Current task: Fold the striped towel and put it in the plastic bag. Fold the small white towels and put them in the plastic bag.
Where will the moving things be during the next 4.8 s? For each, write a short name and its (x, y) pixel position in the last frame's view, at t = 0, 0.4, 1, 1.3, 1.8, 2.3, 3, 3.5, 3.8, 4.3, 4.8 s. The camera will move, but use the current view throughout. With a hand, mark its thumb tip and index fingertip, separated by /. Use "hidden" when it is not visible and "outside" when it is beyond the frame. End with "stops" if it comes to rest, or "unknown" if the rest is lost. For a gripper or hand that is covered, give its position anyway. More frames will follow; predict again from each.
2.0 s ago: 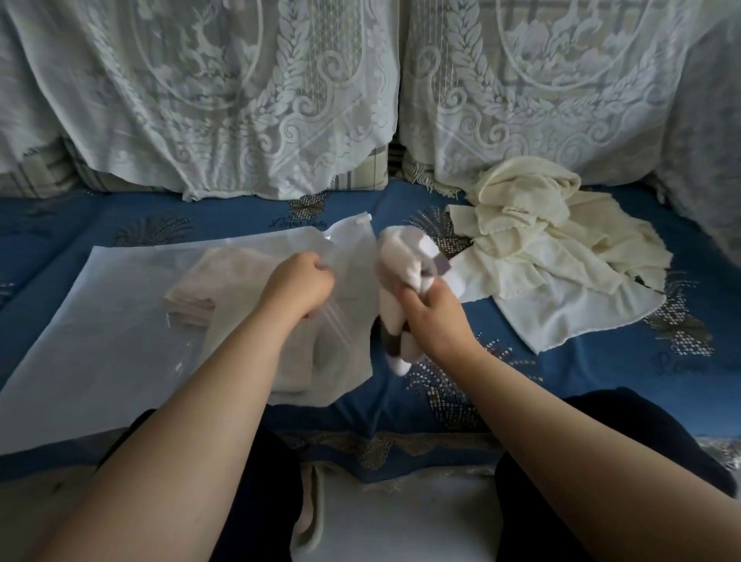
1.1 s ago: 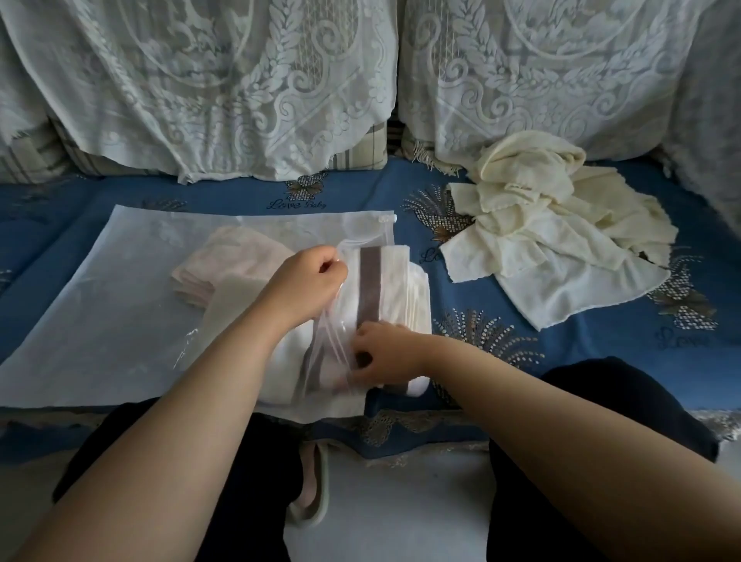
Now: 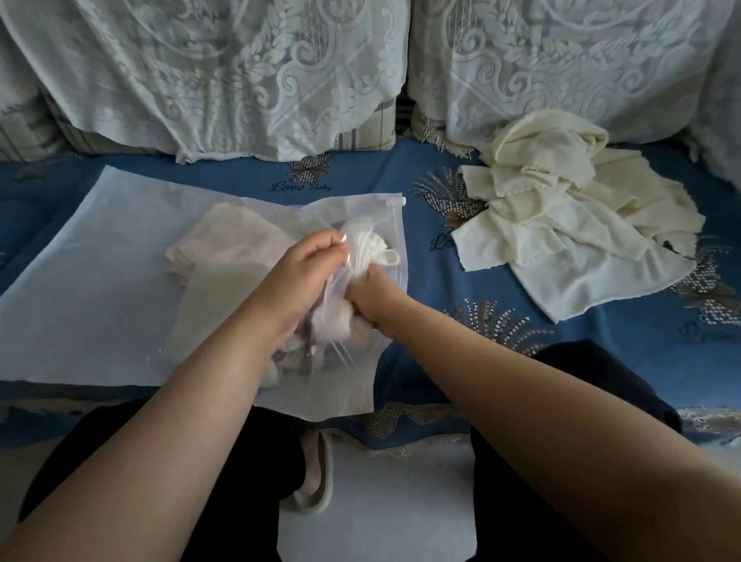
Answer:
translucent plastic zip bag: (197, 290) (202, 288) (233, 281) stops
striped towel: (347, 295) (314, 301) (301, 266) stops
small white towel: (562, 220) (562, 220) (562, 220) (578, 209) (570, 203) (508, 325) (514, 323) (490, 301) (531, 276) (549, 265) (515, 298)
left hand: (350, 249)/(345, 269) (329, 228)/(326, 249) (358, 167)/(354, 162) (433, 168)/(432, 161) (471, 183)/(473, 191) (485, 226)/(478, 229) (523, 246)/(510, 244) (451, 172)/(439, 190) (425, 138)/(411, 164) (428, 142)/(432, 134) (427, 145)/(445, 122)
right hand: (346, 288)/(347, 284) (332, 295)/(343, 304) (485, 249)/(505, 220) (528, 224)/(549, 216) (567, 183)/(568, 188) (509, 280)/(522, 280) (536, 260)/(537, 273) (500, 322)/(497, 329) (601, 245)/(622, 249) (601, 261)/(573, 253) (500, 334)/(484, 339)

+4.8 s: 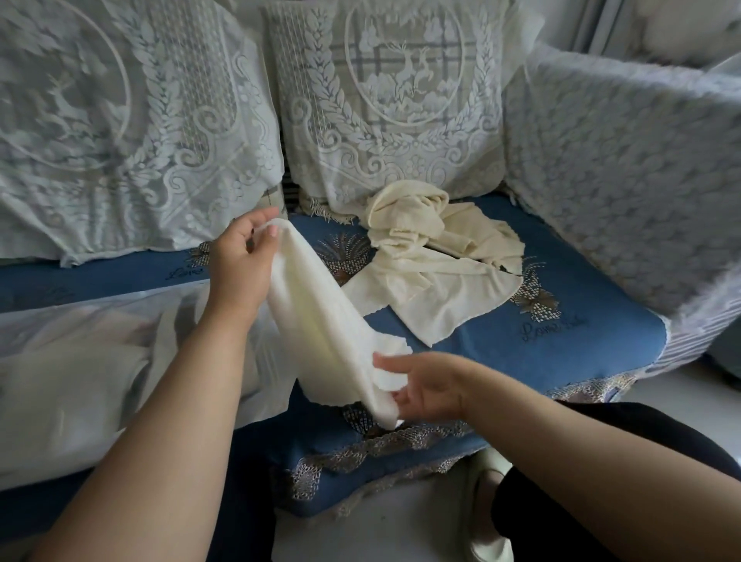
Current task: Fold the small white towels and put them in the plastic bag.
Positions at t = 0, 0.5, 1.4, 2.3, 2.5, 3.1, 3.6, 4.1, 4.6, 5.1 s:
translucent plastic zip bag: (122, 377) (122, 377) (122, 377) (122, 377) (122, 377) (90, 379) (80, 389) (80, 386) (140, 368) (140, 368)
small white towel: (330, 330) (348, 309) (378, 257) (403, 325) (395, 318) (289, 387) (227, 349) (198, 358) (195, 344) (195, 344)
small white towel: (440, 292) (440, 292) (440, 292) (440, 292) (440, 292) (440, 292) (440, 292) (440, 292) (427, 280) (400, 285)
left hand: (273, 227)/(282, 209) (226, 229)/(225, 217) (338, 213)/(359, 227) (298, 290)/(261, 255) (265, 321)/(252, 267) (210, 298)/(212, 312) (181, 320)/(179, 334) (194, 317)/(209, 307) (264, 260)/(261, 245) (330, 258)/(337, 261)
right hand: (366, 365)/(362, 373) (448, 261)/(451, 240) (399, 197)/(388, 229) (398, 262)/(400, 283) (373, 284)/(387, 287) (252, 358)/(264, 359) (205, 362)/(205, 339) (178, 386)/(170, 387) (381, 274)/(384, 255) (375, 243)/(378, 244)

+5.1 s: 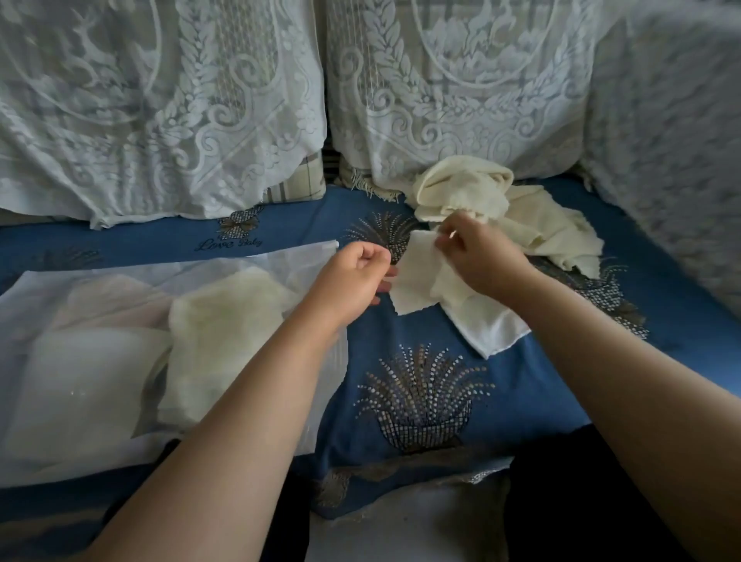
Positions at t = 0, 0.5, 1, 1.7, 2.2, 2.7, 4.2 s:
translucent plastic zip bag: (156, 359) (156, 359) (156, 359) (156, 359) (156, 359) (156, 359) (121, 377)
small white towel: (469, 290) (472, 390) (488, 365) (497, 380) (516, 321) (498, 296) (344, 309)
left hand: (386, 250)/(394, 254) (473, 371)/(451, 355) (348, 255)/(343, 218) (447, 367)/(438, 362) (423, 220)/(414, 211) (336, 177)/(329, 185) (295, 266)/(294, 287)
right hand: (439, 234)/(441, 235) (442, 331)/(445, 347) (512, 291)/(495, 311) (541, 314)/(542, 339) (574, 265)/(568, 238) (593, 203)/(572, 204) (339, 286)/(324, 312)

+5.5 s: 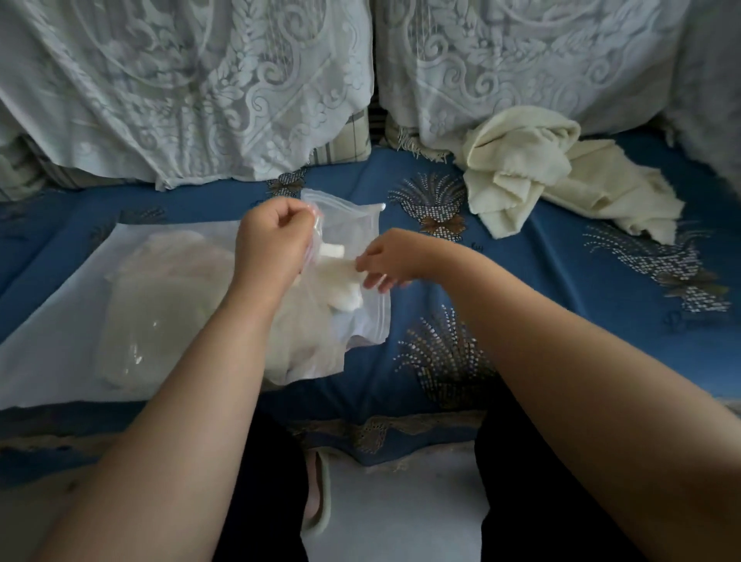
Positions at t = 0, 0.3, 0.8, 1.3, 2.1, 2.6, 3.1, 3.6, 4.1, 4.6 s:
translucent plastic zip bag: (191, 307) (217, 305) stops
small white towel: (324, 290) (300, 289) stops
small cream towel: (518, 162) (518, 162) (516, 163) (498, 287) (516, 287) (525, 352) (689, 364) (557, 319) (585, 287) (623, 22)
left hand: (305, 217)/(323, 219) (360, 168)/(330, 149) (429, 177)/(438, 181) (465, 257)/(457, 246) (522, 215)/(509, 250) (484, 311)/(473, 265) (552, 317)/(571, 317) (446, 159)/(521, 223) (403, 89)/(366, 93) outside
right hand: (357, 261)/(361, 280) (460, 243)/(456, 228) (503, 220)/(500, 227) (504, 249)/(504, 252) (588, 229)/(576, 225) (561, 338)/(536, 335) outside outside outside outside

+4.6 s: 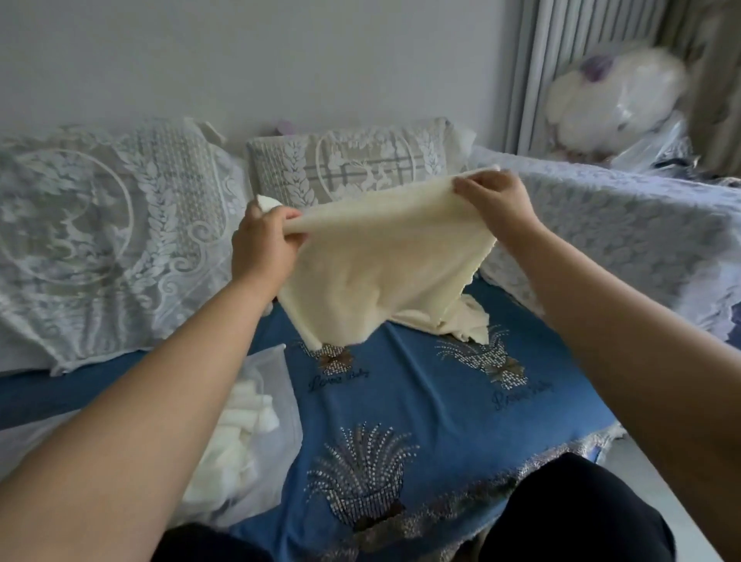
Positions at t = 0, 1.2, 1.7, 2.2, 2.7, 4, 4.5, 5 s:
translucent plastic zip bag: (220, 463) (220, 463) (111, 485) (109, 494) (95, 490) (146, 458) stops
small cream towel: (376, 257) (379, 387) (277, 436) (258, 438) (206, 447) (182, 433) stops
small cream towel: (452, 316) (452, 316) (452, 316) (452, 316) (452, 316) (408, 310) (383, 373) (383, 422)
left hand: (306, 232)/(298, 213) (258, 400)/(244, 365) (232, 367)/(234, 380) (239, 407)/(232, 427) (216, 421)/(225, 424) (297, 354)/(292, 344) (348, 380)/(348, 357) (364, 423)/(361, 427)
right hand: (451, 182)/(452, 191) (424, 385)/(428, 386) (280, 445)/(276, 441) (246, 493)/(222, 493) (213, 489)/(206, 468) (411, 333)/(415, 329) (377, 420)/(378, 395) (401, 435)/(406, 389)

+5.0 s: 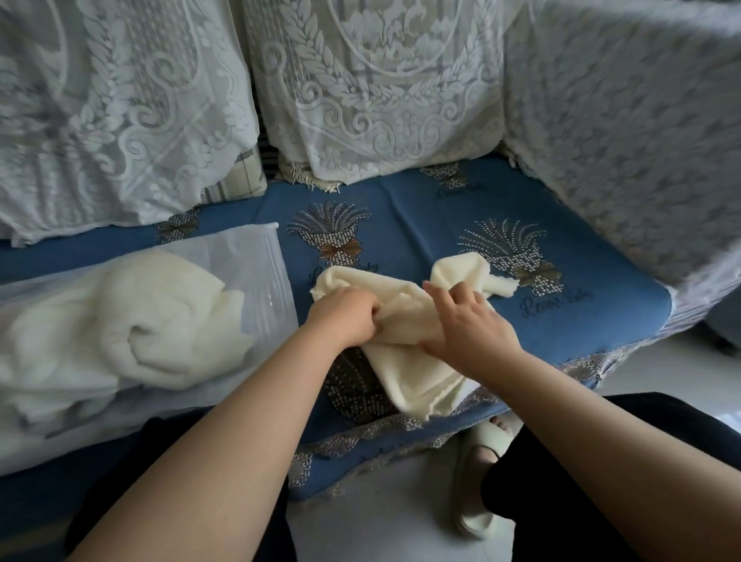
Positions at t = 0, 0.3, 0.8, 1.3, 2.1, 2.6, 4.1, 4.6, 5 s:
translucent plastic zip bag: (127, 348) (127, 348) (127, 348) (127, 348) (127, 348) (127, 348) (75, 355) (46, 357) (38, 362)
small cream towel: (411, 324) (417, 322) (415, 363) (411, 379) (450, 211) (468, 77) (413, 322) (308, 296) (187, 275)
left hand: (375, 321)/(371, 324) (382, 270)/(373, 281) (397, 330)/(365, 301) (361, 328)/(331, 320) (238, 44)/(237, 27) outside (266, 288)/(226, 248) (246, 276)/(212, 225) (220, 285)/(217, 242)
right hand: (418, 337)/(428, 286) (417, 313)/(423, 334) (429, 358)/(451, 363) (453, 355)/(451, 360) outside/(661, 23) outside (438, 310)/(449, 306) (308, 244)/(314, 254) (213, 290)/(201, 275)

